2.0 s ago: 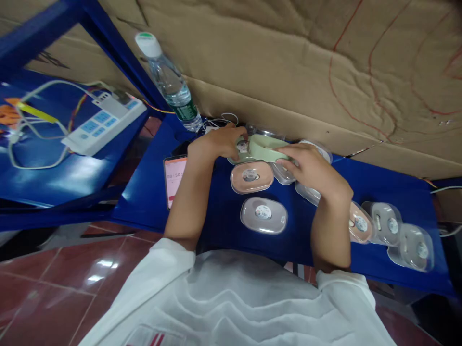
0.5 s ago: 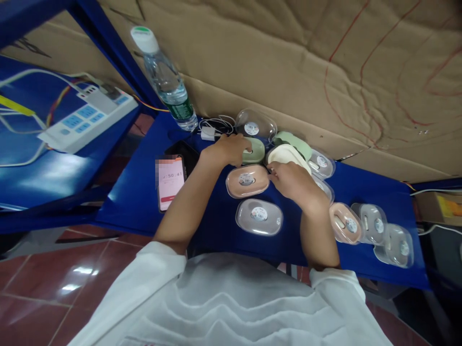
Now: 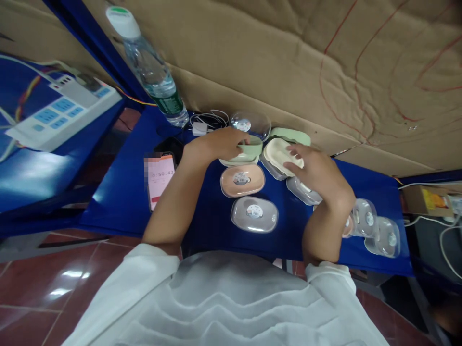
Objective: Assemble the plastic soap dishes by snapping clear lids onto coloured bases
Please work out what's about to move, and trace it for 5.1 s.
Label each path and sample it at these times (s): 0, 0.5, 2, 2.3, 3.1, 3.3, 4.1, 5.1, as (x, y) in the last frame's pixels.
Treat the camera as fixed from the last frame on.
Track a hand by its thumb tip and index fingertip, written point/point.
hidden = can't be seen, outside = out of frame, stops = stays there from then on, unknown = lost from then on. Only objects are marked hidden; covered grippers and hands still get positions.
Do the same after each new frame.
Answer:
green slotted soap tray: (248, 148) (245, 149) (229, 145) stops
grey slotted soap tray: (273, 169) (273, 169) (267, 163) (271, 164) (297, 162) (282, 169) (277, 184) (277, 184)
cream soap dish base: hidden hidden hidden hidden (273, 173) (268, 171) (259, 167) (259, 167)
clear lid with sticker: (242, 178) (242, 178) (242, 178) (242, 178) (245, 186) (245, 182) (234, 143) (231, 160)
peach slotted soap tray: (243, 181) (243, 181) (243, 181) (243, 181) (243, 181) (243, 181) (233, 178) (250, 135)
left hand: (238, 150)/(248, 149) (236, 147)/(246, 142) (251, 164)/(258, 160) (249, 163)/(258, 161) (236, 199)/(255, 181) (237, 196)/(252, 175) (243, 155)/(231, 126) (223, 230)/(233, 217)
right hand: (285, 165)/(283, 153) (280, 167)/(284, 165) (269, 176)/(266, 169) (266, 171)/(259, 158) (303, 168)/(288, 152) (283, 172)/(270, 159) (241, 179)/(231, 180) (260, 154)/(248, 140)

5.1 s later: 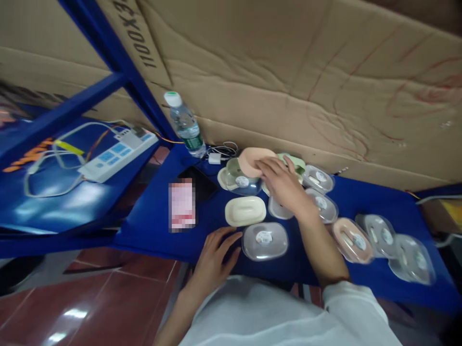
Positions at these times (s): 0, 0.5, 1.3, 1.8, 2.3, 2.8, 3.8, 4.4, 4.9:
peach slotted soap tray: (256, 161) (244, 163) stops
clear lid with sticker: (264, 238) (262, 236) (278, 171) (285, 193) stops
grey slotted soap tray: (265, 242) (262, 243) (254, 235) (261, 218) (279, 175) stops
cream soap dish base: hidden hidden hidden (252, 241) (253, 215) (232, 213) (214, 216) stops
clear lid with sticker: (322, 205) (322, 205) (322, 205) (322, 205) (320, 201) (318, 198) (254, 230) (254, 159) (246, 158)
grey slotted soap tray: (321, 207) (321, 207) (321, 207) (321, 207) (321, 207) (316, 202) (250, 234) (232, 234) (237, 212)
left hand: (234, 249)/(243, 235) (256, 259)/(251, 230) (244, 253)/(244, 229) (254, 261)/(258, 250) (237, 237)/(249, 235) (238, 234)/(245, 221) (246, 251)/(249, 225) (222, 251)/(216, 218) (240, 237)/(224, 203)
right hand: (265, 176)/(254, 165) (273, 264)/(268, 233) (285, 188)/(281, 170) (273, 233)/(266, 224) (294, 194)/(290, 179) (312, 203)/(315, 186) (257, 261)/(260, 224) (256, 178)/(259, 153) (248, 231)/(234, 208)

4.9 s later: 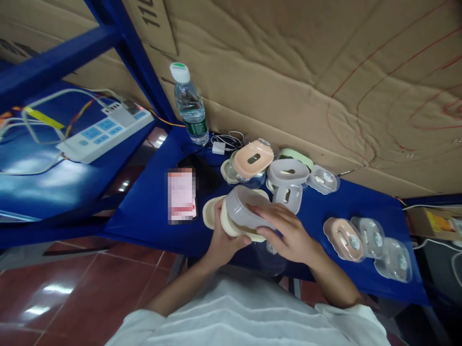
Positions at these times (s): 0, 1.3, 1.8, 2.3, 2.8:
clear lid with sticker: (271, 256) (271, 256) (276, 249) (280, 243) (283, 145)
cream soap dish base: (212, 212) (238, 211) (251, 205) stops
grey slotted soap tray: (248, 210) (283, 151) (275, 191) stops
cream soap dish base: (232, 227) (293, 154) (252, 141) stops
left hand: (251, 237)/(231, 198) (236, 229)/(242, 223) (273, 256)/(278, 241) (276, 273)/(288, 253) (288, 155)/(283, 135)
right hand: (259, 231)/(250, 208) (288, 171)/(286, 155) (291, 154)/(280, 147) (310, 237)/(304, 228) (299, 237)/(291, 232)

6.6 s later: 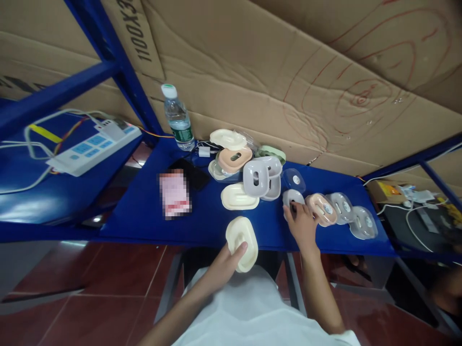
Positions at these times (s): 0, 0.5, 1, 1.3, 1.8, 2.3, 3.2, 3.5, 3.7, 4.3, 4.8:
cream soap dish base: (242, 243) (255, 228) (290, 174) (302, 158) stops
clear lid with sticker: (324, 209) (324, 209) (324, 209) (318, 205) (285, 235) (274, 210) (301, 187) stops
peach slotted soap tray: (321, 210) (321, 210) (321, 210) (316, 207) (283, 245) (260, 247) (260, 215) (263, 208) (287, 206) (297, 183) (300, 177)
cream soap dish base: hidden hidden hidden hidden hidden hidden hidden (261, 218) (261, 213) (230, 196) (282, 177)
left hand: (246, 241)/(246, 231) (248, 227)/(259, 229) (263, 234)/(266, 233) (268, 235)/(269, 226) (281, 254)/(285, 222) (249, 243)/(263, 233) (244, 216)/(247, 209) (258, 225)/(248, 204) (235, 212)/(230, 198) (219, 199)/(211, 198) (257, 220)/(262, 214)
right hand: (286, 207)/(291, 206) (254, 263)/(252, 245) (301, 195)/(298, 189) (311, 217)/(321, 205) (285, 252)/(285, 233) (282, 223)/(276, 214) (261, 241)/(255, 226) (272, 232)/(262, 220) (305, 215)/(292, 214) (293, 206)/(292, 197) (277, 205)/(275, 201)

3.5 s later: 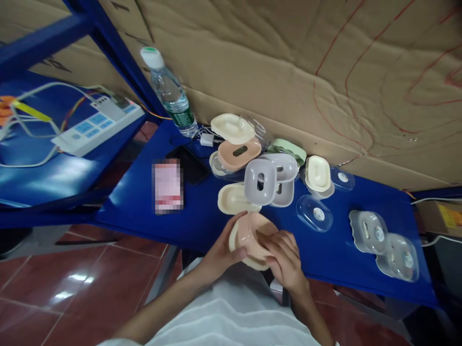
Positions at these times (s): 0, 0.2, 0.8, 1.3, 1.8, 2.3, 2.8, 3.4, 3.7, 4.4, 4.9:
peach slotted soap tray: (256, 236) (294, 229) (315, 200) (326, 206) stops
cream soap dish base: (248, 256) (251, 245) (217, 210) (292, 197) (323, 184) stops
clear lid with sticker: (373, 232) (373, 232) (373, 232) (373, 232) (373, 230) (337, 256) (319, 199) (322, 180) hidden hidden hidden
grey slotted soap tray: (369, 233) (369, 233) (369, 233) (369, 233) (370, 231) (331, 255) (261, 251) (261, 239) (326, 194) (333, 186) (333, 186)
cream soap dish base: hidden hidden hidden hidden hidden hidden hidden (244, 248) (252, 239) (263, 234) (282, 235)
left hand: (248, 252)/(247, 213) (224, 226)/(226, 203) (209, 205)/(201, 202) (249, 244)/(258, 237) (255, 245)/(262, 249) (274, 273)/(279, 243) (259, 265)/(252, 218) (257, 260)/(249, 210) (253, 254)/(240, 208) (261, 250)/(255, 213) (258, 249)/(259, 227)
right hand: (267, 259)/(258, 240) (318, 244)/(301, 234) (304, 225)/(304, 214) (281, 225)/(279, 219) (336, 216)/(357, 207) (325, 261)/(344, 246) (303, 205)/(322, 194) (260, 263)/(256, 241) (317, 209)/(319, 197) (263, 256)/(255, 241) (279, 254)/(273, 242)

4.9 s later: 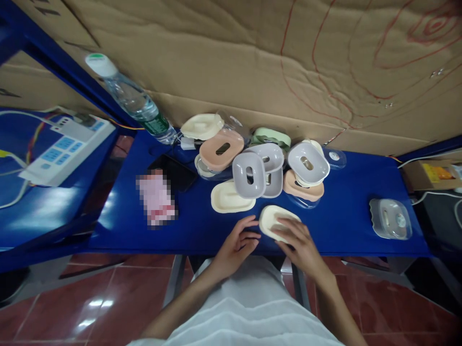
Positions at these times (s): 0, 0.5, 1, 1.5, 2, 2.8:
cream soap dish base: (279, 223) (342, 207) (342, 186) stops
clear lid with sticker: (393, 218) (393, 218) (392, 212) (283, 240) (285, 151) hidden
grey slotted soap tray: (390, 219) (390, 219) (389, 213) (278, 240) (248, 248) (289, 140)
left hand: (258, 241)/(256, 219) (263, 244)/(267, 236) (262, 243)/(267, 236) (275, 248)/(265, 213) (223, 233)/(228, 209) (232, 240)/(223, 208)
right hand: (280, 240)/(273, 231) (331, 210)/(336, 202) (366, 210)/(393, 206) (283, 253)/(290, 234) (286, 163)/(281, 145) (291, 157)/(283, 145)

